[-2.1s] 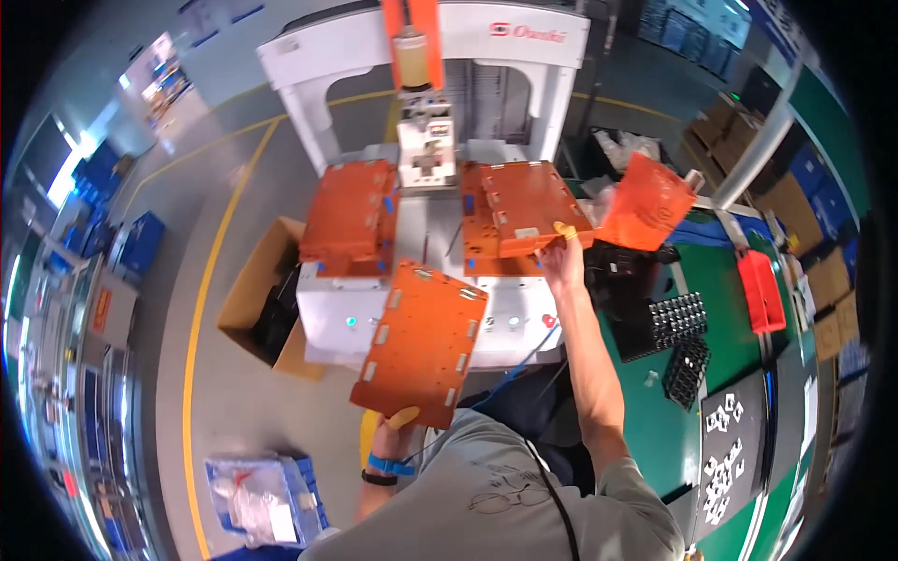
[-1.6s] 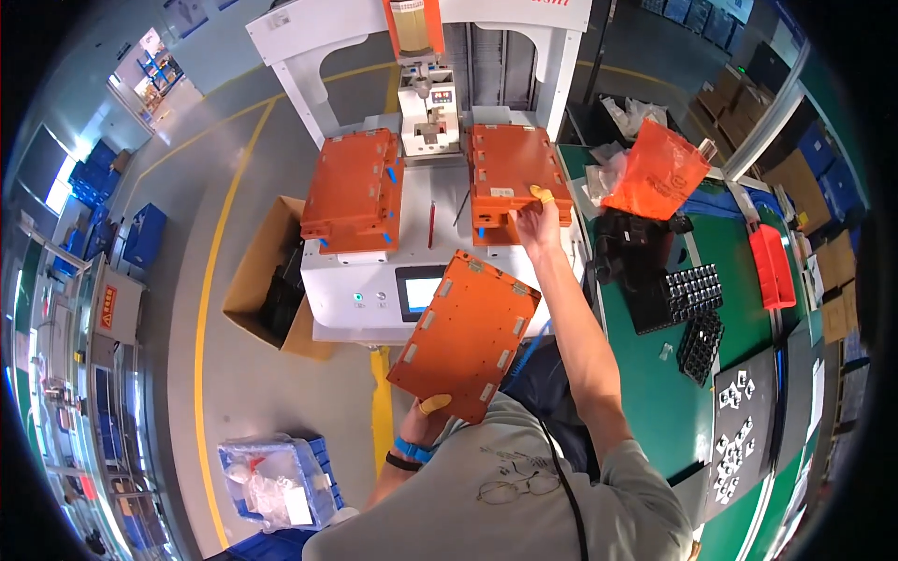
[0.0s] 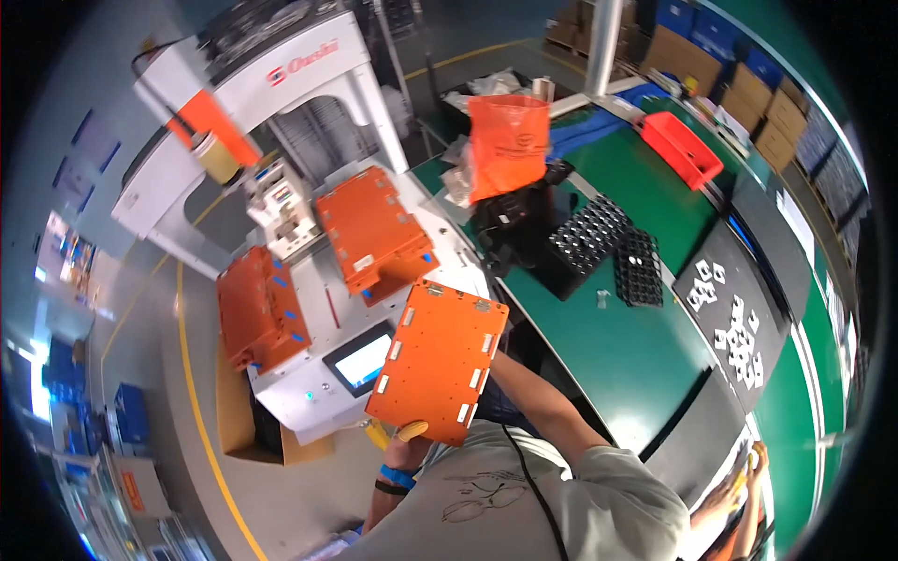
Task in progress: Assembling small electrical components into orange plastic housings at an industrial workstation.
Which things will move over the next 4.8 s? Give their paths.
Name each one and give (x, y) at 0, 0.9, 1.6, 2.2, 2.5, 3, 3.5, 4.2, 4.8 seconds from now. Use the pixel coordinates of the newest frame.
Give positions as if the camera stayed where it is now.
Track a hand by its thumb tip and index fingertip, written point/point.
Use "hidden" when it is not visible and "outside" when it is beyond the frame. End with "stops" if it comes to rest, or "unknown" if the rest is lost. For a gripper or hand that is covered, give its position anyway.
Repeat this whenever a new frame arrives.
orange hinged fixture: (438, 360) (645, 376) (644, 358) (647, 361) (658, 361) (657, 365) (687, 346) (675, 335) (675, 335)
white square board with lens: hidden hidden hidden hidden hidden hidden (685, 375) (679, 366) (721, 365)
white square board with lens: hidden hidden hidden hidden hidden hidden (691, 384) (691, 384) (741, 362)
left hand: (415, 422)/(417, 394) (613, 384)/(625, 388) (608, 365)/(609, 342) (602, 389)/(604, 363) (608, 391)/(606, 368) (599, 388)/(601, 367) (607, 392)/(605, 369) (653, 336)/(643, 316) (647, 321)/(639, 319)
right hand: (458, 312)/(453, 307) (613, 445)/(633, 423) (615, 409)/(639, 364) (615, 399)/(646, 374) (620, 407)/(645, 378) (627, 404)/(645, 378) (741, 324)/(738, 327) (680, 372)/(684, 381) (737, 361)/(732, 367)

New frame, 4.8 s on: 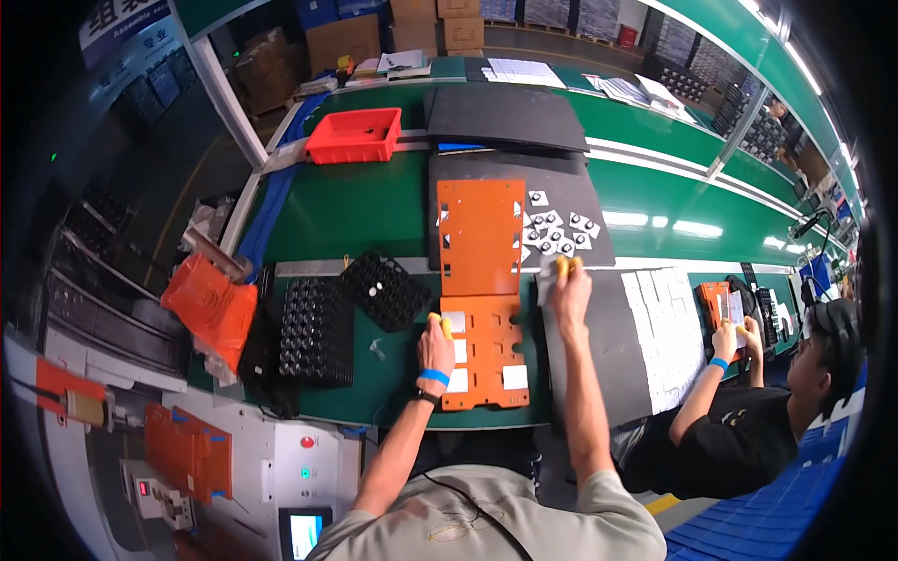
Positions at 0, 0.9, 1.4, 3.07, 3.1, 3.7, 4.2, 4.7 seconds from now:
white square board with lens: (453, 323) (456, 320) (457, 388) hidden hidden hidden hidden hidden
white square board with lens: (457, 351) (457, 351) (452, 396) hidden hidden hidden hidden hidden
left hand: (445, 319)/(438, 322) (443, 320)/(440, 320) (462, 366)/(481, 386) (447, 375)/(436, 378) (444, 376)/(435, 378) (449, 373)/(443, 377) (446, 368)/(443, 376) (444, 376)/(440, 382)
right hand: (561, 260)/(562, 267) (565, 153)/(571, 163) (468, 380)/(469, 366) (538, 197)/(542, 198) (530, 215)/(534, 219) (523, 372)/(531, 372) (523, 370)/(532, 369) (527, 371)/(530, 380)

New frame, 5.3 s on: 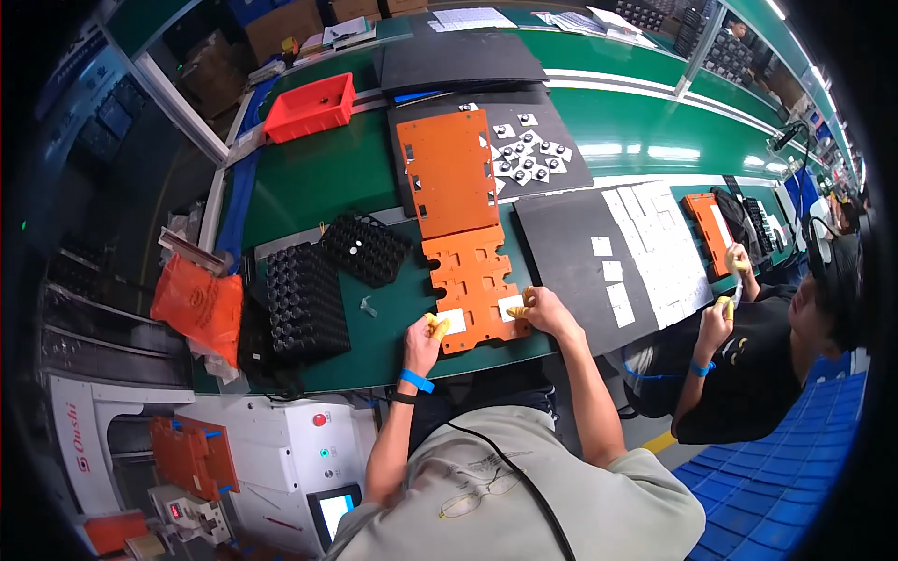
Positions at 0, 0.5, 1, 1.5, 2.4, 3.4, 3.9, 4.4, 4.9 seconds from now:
white square board with lens: (511, 307) (510, 309) (511, 278) hidden hidden hidden hidden hidden hidden
white square board with lens: (452, 321) (451, 322) (460, 325) (419, 307) (435, 300) (523, 126) hidden hidden hidden
left hand: (447, 322)/(439, 329) (441, 322)/(439, 326) (451, 324)/(445, 333) (412, 313)/(418, 325) (442, 304)/(434, 327) (398, 312)/(404, 326) (421, 328)/(416, 362) (452, 388)/(443, 417) (450, 396)/(443, 425)
right hand: (513, 313)/(521, 307) (516, 310)/(522, 305) (521, 271)/(530, 274) (560, 127)/(564, 130) (438, 286)/(428, 275) (473, 101)/(481, 105) (524, 187)/(527, 184) (549, 313)/(566, 292) (547, 287)/(582, 267)

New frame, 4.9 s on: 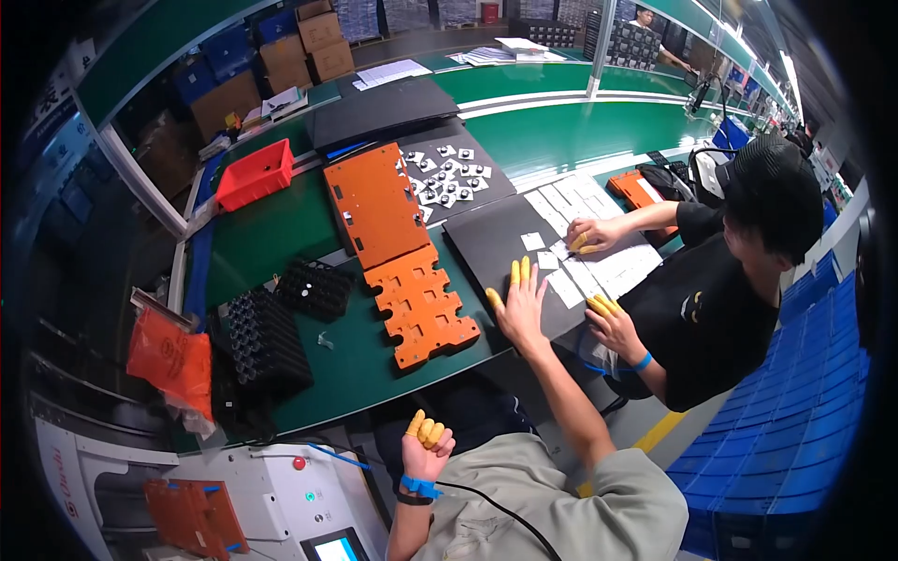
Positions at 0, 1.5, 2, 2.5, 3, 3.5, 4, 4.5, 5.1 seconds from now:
stack of white square boards: (549, 261) (445, 327) (436, 329) (440, 324) (456, 314) (458, 322) stops
left hand: (417, 410)/(417, 441) (419, 301)/(445, 293) (425, 307)/(437, 304) (426, 305)/(441, 296) (438, 302)/(455, 292) (443, 307)/(457, 297) (449, 306)/(467, 298) (435, 303)/(453, 296) (439, 308)/(456, 302)
right hand: (489, 291)/(519, 264) (452, 336)/(443, 306) (489, 306)/(484, 281) (504, 280)/(496, 269) (463, 322)/(458, 292) (523, 284)/(526, 264) (469, 333)/(461, 312) (518, 293)/(555, 273) (486, 315)/(492, 282)

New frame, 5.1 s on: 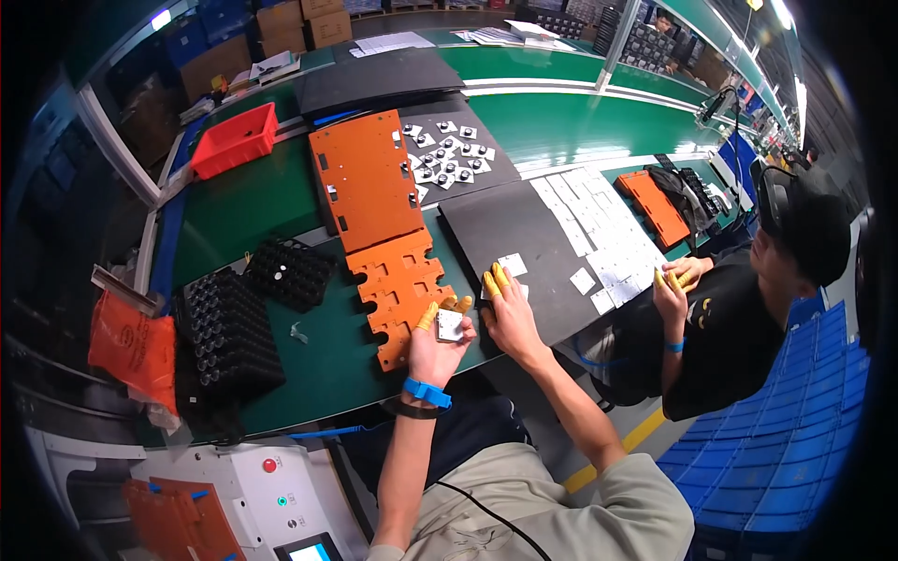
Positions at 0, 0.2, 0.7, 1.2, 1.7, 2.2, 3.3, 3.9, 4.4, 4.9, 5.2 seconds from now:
stack of white square boards: (450, 325) (453, 324) (452, 324) (467, 326) (431, 331) (358, 343) (262, 446) (304, 470) (326, 463) (328, 446) (331, 437)
white square circuit board: hidden hidden hidden hidden hidden hidden (263, 423) (318, 448) (341, 447) (336, 428) (340, 416)
small black lens holder: hidden hidden hidden hidden hidden hidden (252, 401) (315, 432) (345, 432) (343, 417) (351, 408)
left hand: (431, 303)/(451, 297) (435, 303)/(454, 297) (434, 303)/(450, 295) (451, 304)/(471, 297) (420, 306)/(431, 307) (347, 334)/(359, 325) (277, 437)/(244, 410) (335, 459)/(287, 421) (345, 471)/(313, 410) (355, 435)/(323, 403) (361, 423)/(334, 392)
right hand: (482, 313)/(491, 276) (495, 298)/(491, 277) (494, 323)/(500, 291) (473, 322)/(472, 299) (493, 282)/(493, 269) (359, 342)/(343, 324) (261, 407)/(253, 392) (344, 431)/(307, 415) (370, 431)/(338, 415) (366, 414)/(344, 403) (373, 406)/(348, 394)

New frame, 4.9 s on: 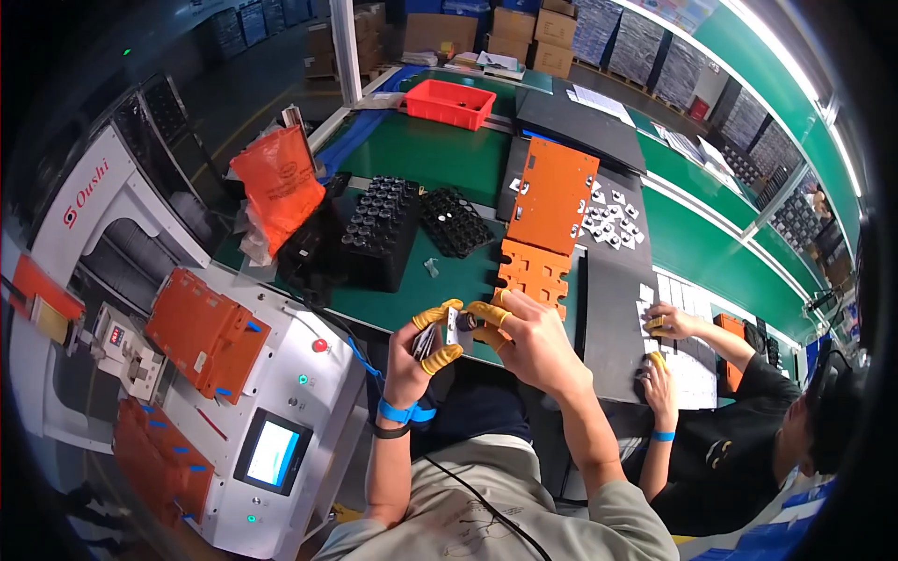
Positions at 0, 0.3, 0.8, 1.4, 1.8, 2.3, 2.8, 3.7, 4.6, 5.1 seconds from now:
stack of white square boards: (428, 339) (432, 336) (454, 346) (468, 354) (437, 333) (434, 309) (428, 309) (438, 322) (446, 303) (452, 313)
white square circuit board: (452, 327) (457, 323) (470, 326) (560, 275) (555, 278) (554, 274) stops
left hand: (458, 343)/(449, 308) (466, 340)/(459, 308) (439, 310)/(470, 312) (466, 328)/(489, 334) (429, 306)/(453, 309) (420, 282)/(442, 289) (420, 296)/(440, 289) (425, 303)/(444, 308) (464, 308)/(460, 282) (479, 314)/(462, 282)
right hand: (482, 331)/(477, 310) (487, 331)/(479, 310) (482, 336)/(479, 303) (565, 276)/(571, 280) (564, 282)/(571, 285) (561, 275)/(566, 282) (559, 278)/(567, 286) (384, 219)/(403, 213) (476, 294)/(480, 287) (481, 303)/(485, 301)

